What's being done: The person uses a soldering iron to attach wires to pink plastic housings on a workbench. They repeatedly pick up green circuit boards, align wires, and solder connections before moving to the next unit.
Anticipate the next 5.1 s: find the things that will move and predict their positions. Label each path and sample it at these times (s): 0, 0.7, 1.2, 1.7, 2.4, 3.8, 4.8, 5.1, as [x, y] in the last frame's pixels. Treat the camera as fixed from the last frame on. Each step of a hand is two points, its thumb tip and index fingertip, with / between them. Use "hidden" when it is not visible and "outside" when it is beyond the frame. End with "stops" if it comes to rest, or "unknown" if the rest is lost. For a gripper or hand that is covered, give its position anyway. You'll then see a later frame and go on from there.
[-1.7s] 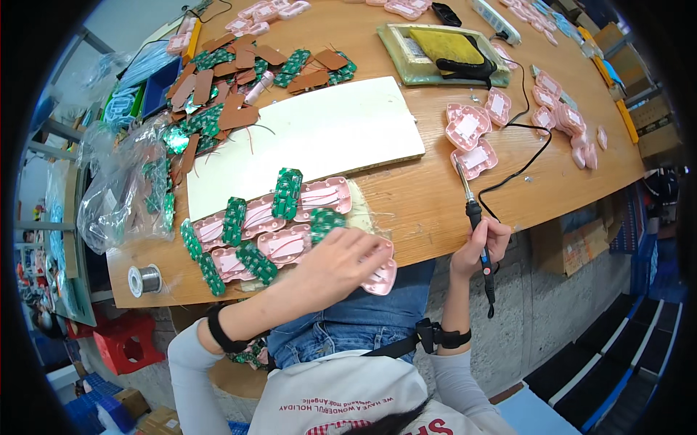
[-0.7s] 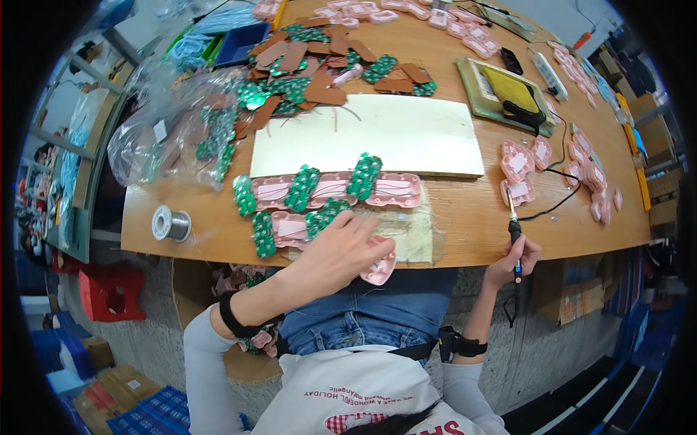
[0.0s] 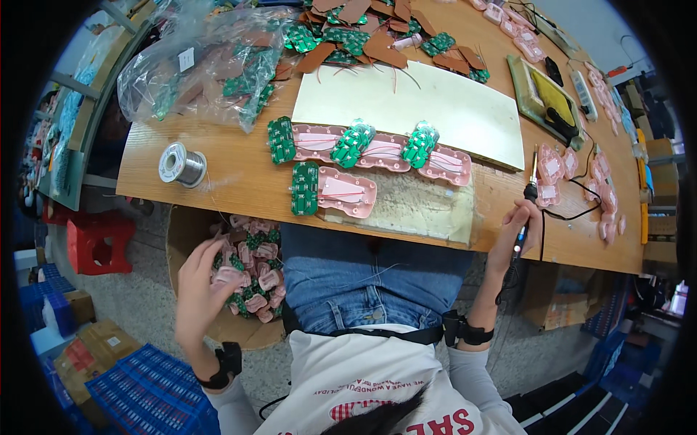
black soldering iron: [529, 201] [523, 204] [514, 200] [507, 198] [527, 213] [526, 213] [536, 234] [538, 243]
pink housing with green circuit board: [335, 191] [305, 179] [270, 169] [380, 167] [471, 182] [227, 284] hidden hidden
pink housing with green circuit board: [308, 142] [308, 142] [293, 161] hidden hidden hidden hidden hidden
pink housing with green circuit board: [374, 150] [374, 150] [374, 150] [392, 157] hidden hidden hidden hidden
left hand: [238, 284]/[223, 243] [303, 201]/[311, 163] [272, 194]/[271, 155] [351, 185]/[381, 149] [441, 186]/[469, 171] [230, 306]/[205, 268] [377, 32]/[367, 15] outside
right hand: [525, 207]/[517, 201] [517, 206]/[510, 207] [504, 203]/[502, 205] [497, 203]/[494, 203] [518, 216]/[512, 217] [517, 218]/[512, 217] [529, 236]/[524, 241] [531, 247]/[524, 250]

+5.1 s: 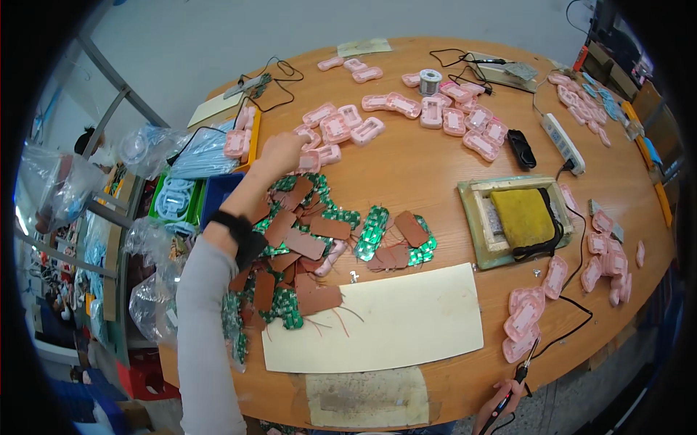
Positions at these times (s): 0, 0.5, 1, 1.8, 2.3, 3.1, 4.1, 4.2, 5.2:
black soldering iron: [519, 377] [529, 386] [547, 381] [548, 380] [549, 383] [553, 374] stops
pink plastic housing: [305, 161] [318, 142] [309, 133] [298, 91] [366, 130] [364, 390] [315, 382] stops
pink plastic housing: [328, 154] [328, 154] [328, 154] [328, 154] [328, 154] [328, 154] [401, 339] [403, 340] [356, 359]
pink plastic housing: hidden hidden hidden hidden [342, 157] [418, 381] stops
left hand: [303, 159]/[305, 144] [310, 154]/[309, 134] [315, 142]/[303, 126] [303, 103]/[295, 83] [357, 146]/[366, 122] [361, 394]/[370, 369] [400, 387]/[404, 359] [401, 386]/[406, 358] [366, 389]/[376, 377]
right hand: [510, 385]/[504, 387] [515, 392]/[512, 391] [537, 384]/[533, 385] [539, 386]/[536, 386] [539, 389]/[535, 389] [544, 378]/[542, 372] stops

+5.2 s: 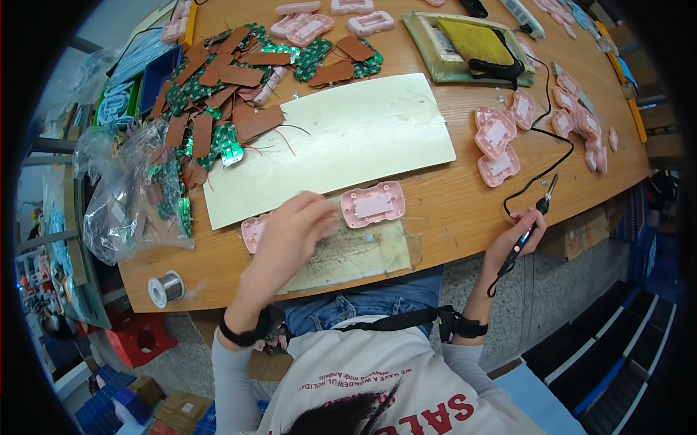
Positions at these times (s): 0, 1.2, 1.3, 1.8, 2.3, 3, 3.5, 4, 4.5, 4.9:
black soldering iron: [540, 211] [535, 219] [535, 220] [529, 221] [527, 221] [525, 221] [522, 224] [521, 223] [522, 225] [530, 228]
stacked pink plastic housings: [494, 132] [494, 132] [494, 132] [502, 120] [481, 126] [495, 157] [572, 89] stops
pink plastic housing: [499, 166] [499, 166] [499, 166] [499, 166] [499, 166] [499, 165] [573, 94] hidden hidden hidden
pink plastic housing: [523, 109] [523, 109] [523, 109] [523, 109] [523, 109] [523, 109] [523, 109] [515, 107] [574, 88] [572, 105]
left hand: [325, 228]/[335, 208] [396, 230]/[398, 200] [473, 168]/[470, 134] [501, 134]/[499, 98] [479, 144]/[473, 111] [475, 169]/[485, 143] [570, 103]/[556, 73] [502, 114]/[497, 92] [574, 96]/[566, 74] [393, 4]/outside
right hand: [534, 214]/[529, 209] [527, 222]/[523, 220] [526, 222]/[523, 221] [517, 222]/[518, 220] [515, 223]/[517, 221] [517, 225]/[514, 221] [515, 226]/[513, 224] [512, 226]/[512, 224] [512, 230]/[509, 229] [522, 234]/[515, 235]

